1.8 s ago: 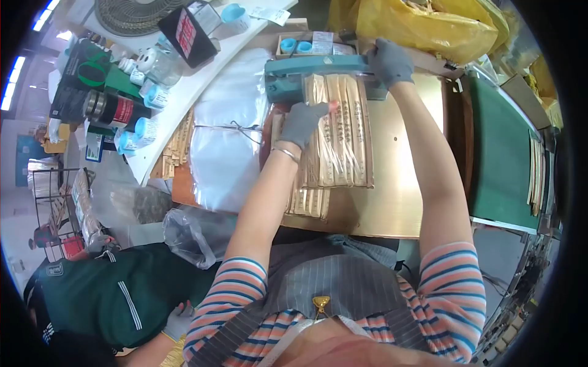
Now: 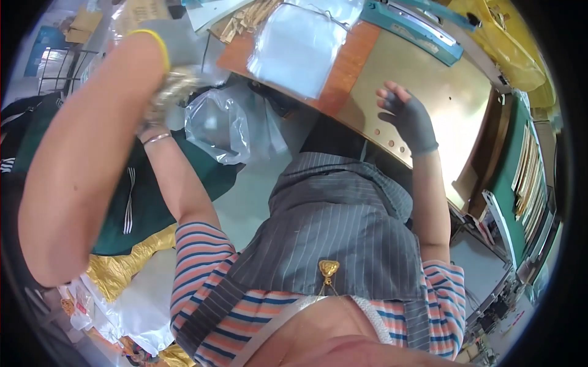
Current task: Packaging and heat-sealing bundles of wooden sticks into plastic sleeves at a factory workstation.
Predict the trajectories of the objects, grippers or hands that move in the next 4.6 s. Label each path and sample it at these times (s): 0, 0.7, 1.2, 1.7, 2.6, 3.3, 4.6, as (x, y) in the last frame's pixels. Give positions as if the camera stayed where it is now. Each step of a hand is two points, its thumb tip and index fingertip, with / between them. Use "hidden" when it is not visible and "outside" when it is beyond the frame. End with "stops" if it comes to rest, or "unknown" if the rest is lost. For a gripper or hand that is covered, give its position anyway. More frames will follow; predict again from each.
clear plastic sleeve: hidden hidden (417, 100) (369, 52) (393, 63) (437, 72) (437, 219)
sticks in torn paper wrappers: hidden hidden hidden hidden (532, 202) (529, 188) (491, 162)
left hand: (187, 70)/(198, 63) (290, 28)/(293, 23) (415, 79)/(422, 83) (399, 71)/(397, 65) (412, 80)/(408, 69) (446, 95)/(444, 91) (467, 173)/(450, 192)
right hand: (402, 90)/(387, 86) (406, 117)/(397, 117) (427, 111)/(429, 116) (406, 140)/(422, 129) (523, 227)/(522, 235) (522, 214)/(521, 214) (485, 173)/(474, 173)

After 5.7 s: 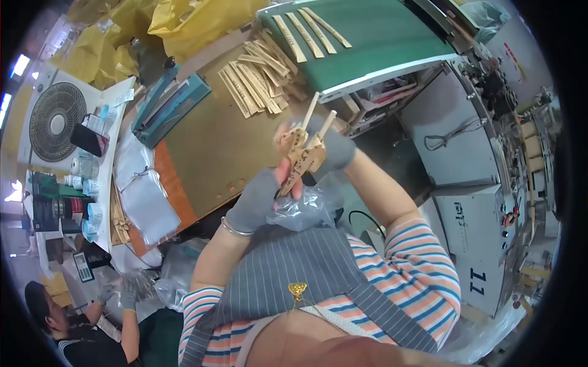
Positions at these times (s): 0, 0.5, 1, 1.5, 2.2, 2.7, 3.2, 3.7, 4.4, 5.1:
clear plastic sleeve: (303, 209) (251, 167) (223, 144) (120, 61) (131, 247) (136, 227) (150, 184) (173, 132) (193, 162) (213, 173)
sticks in torn paper wrappers: (301, 158) (234, 120) (196, 117) hidden hidden hidden hidden hidden hidden hidden
bare wooden sticks: (317, 117) (468, 143) hidden hidden hidden hidden hidden hidden hidden hidden
bundle of paper-wrapped sticks: (257, 81) (257, 81) (257, 81) (257, 81) (276, 80) (276, 81) (225, 120) (200, 117) (238, 210) (227, 192)
single paper-wrapped stick: hidden hidden hidden hidden (123, 198) (133, 162) hidden hidden hidden hidden
left hand: (282, 159)/(294, 195) (229, 148)/(239, 148) (201, 137)/(208, 142) (165, 7)/(147, 18) (127, 207)/(123, 209) (143, 188)/(146, 191) (222, 96)/(230, 106) (203, 139)/(186, 117) (186, 157)/(191, 147) (200, 164)/(191, 164)
right hand: (293, 134)/(281, 135) (499, 134)/(495, 130) (491, 155)/(498, 154) (405, 112)/(417, 87) (279, 61)/(294, 45) (279, 63)/(296, 56) (222, 100)/(229, 95) (195, 131)/(187, 82) (195, 165)/(182, 162) (215, 154)/(215, 143)

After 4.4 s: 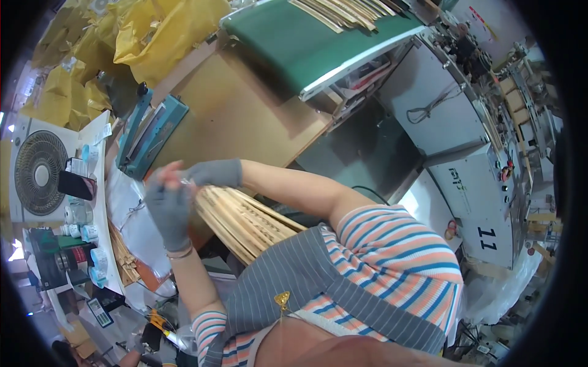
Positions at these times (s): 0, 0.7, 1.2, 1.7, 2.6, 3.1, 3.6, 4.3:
clear plastic sleeve: (187, 186) (209, 193) (174, 148) (160, 175) (182, 164) (175, 189) (166, 193) (166, 193)
bundle of paper-wrapped sticks: (243, 225) (229, 209) (178, 155) (165, 183) (183, 166) (175, 190) (166, 194) (166, 194)
bundle of paper-wrapped sticks: hidden hidden (267, 39) (267, 39) (267, 39) (224, 90) (213, 89) (215, 118)
left hand: (180, 183)/(182, 172) (195, 187)/(187, 189) (133, 148)/(139, 150) (147, 175)/(129, 155) (159, 153)/(160, 150) (165, 149)/(157, 149) (217, 108)/(213, 109) (209, 104)/(213, 105)
right hand: (190, 189)/(176, 189) (209, 174)/(207, 162) (169, 78)/(176, 72) (139, 138)/(151, 135) (152, 100)/(156, 98) (234, 82)/(253, 57) (223, 86)/(231, 81) (209, 92)/(215, 97)

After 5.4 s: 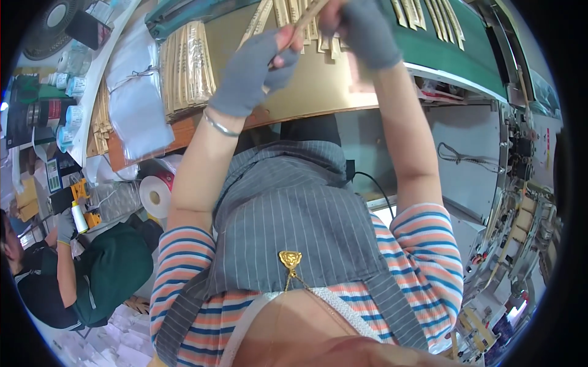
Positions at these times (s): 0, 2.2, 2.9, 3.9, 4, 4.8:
bundle of paper-wrapped sticks: (308, 26) outside (318, 25) outside outside (295, 6)
left hand: (289, 31)/(301, 53) (279, 34)/(272, 43) (273, 28)/(270, 37) (244, 36)/(246, 43) (247, 37)/(251, 43) (299, 25)/(288, 29)
right hand: (341, 8)/(334, 18) (295, 29)/(296, 35) (386, 61)/(395, 55) (308, 19)/(305, 11) (316, 48)/(311, 43) (330, 3)/(360, 3)

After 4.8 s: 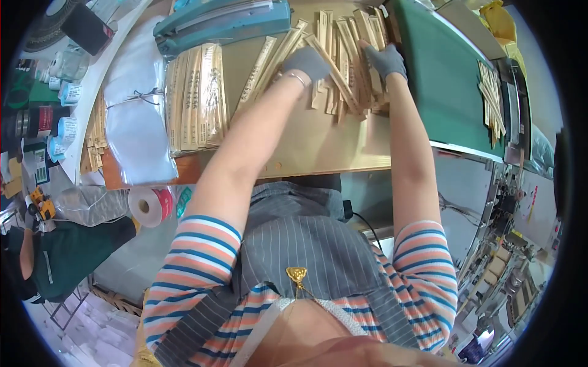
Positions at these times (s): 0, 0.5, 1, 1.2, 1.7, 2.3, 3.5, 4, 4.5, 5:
bundle of paper-wrapped sticks: (338, 64) (337, 72) (312, 81) (301, 79) (277, 83) (264, 117) (271, 110) (256, 114) (281, 105) (281, 105)
single paper-wrapped stick: hidden hidden hidden hidden hidden hidden (304, 117) (227, 128) (275, 114) (283, 134)
left hand: (324, 66)/(311, 65) (311, 59)/(293, 58) (314, 44)/(311, 52) (306, 74)/(288, 64) (282, 123)/(258, 55) (266, 91)/(265, 83) (309, 173)/(291, 160) (216, 160)/(221, 166) (256, 178)/(260, 178) (264, 191)/(269, 189)
right hand: (360, 45)/(388, 48) (362, 47)/(388, 48) (311, 58)/(316, 60) (312, 66)/(304, 59) (277, 127)/(298, 33) (252, 77)/(286, 53) (316, 57)/(309, 56) (260, 69)/(283, 45) (302, 77)/(292, 84) (314, 76)/(305, 83)

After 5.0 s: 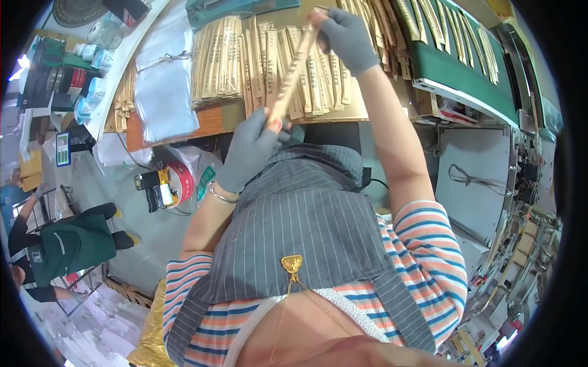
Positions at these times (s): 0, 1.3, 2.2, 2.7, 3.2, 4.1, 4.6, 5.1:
bundle of paper-wrapped sticks: (299, 72) (299, 72) (299, 72) (299, 72) (290, 75) (284, 33) (285, 126) (285, 128)
single paper-wrapped stick: (294, 72) (328, 50) hidden hidden hidden hidden hidden hidden
clear plastic sleeve: hidden hidden hidden hidden hidden hidden (165, 105) (136, 102)
left hand: (277, 118)/(283, 121) (331, 65)/(327, 73) (205, 59)/(195, 54) (145, 78)/(138, 82) (251, 84)/(232, 67) (287, 59)/(272, 18) (185, 113)/(175, 109) (112, 86)/(112, 91)
right hand: (313, 16)/(308, 27) (501, 227)/(506, 231) (324, 62)/(340, 56) (324, 63)/(346, 53) (313, 54)/(340, 50) (273, 48)/outside (255, 69)/(247, 69) (251, 70)/(240, 56)

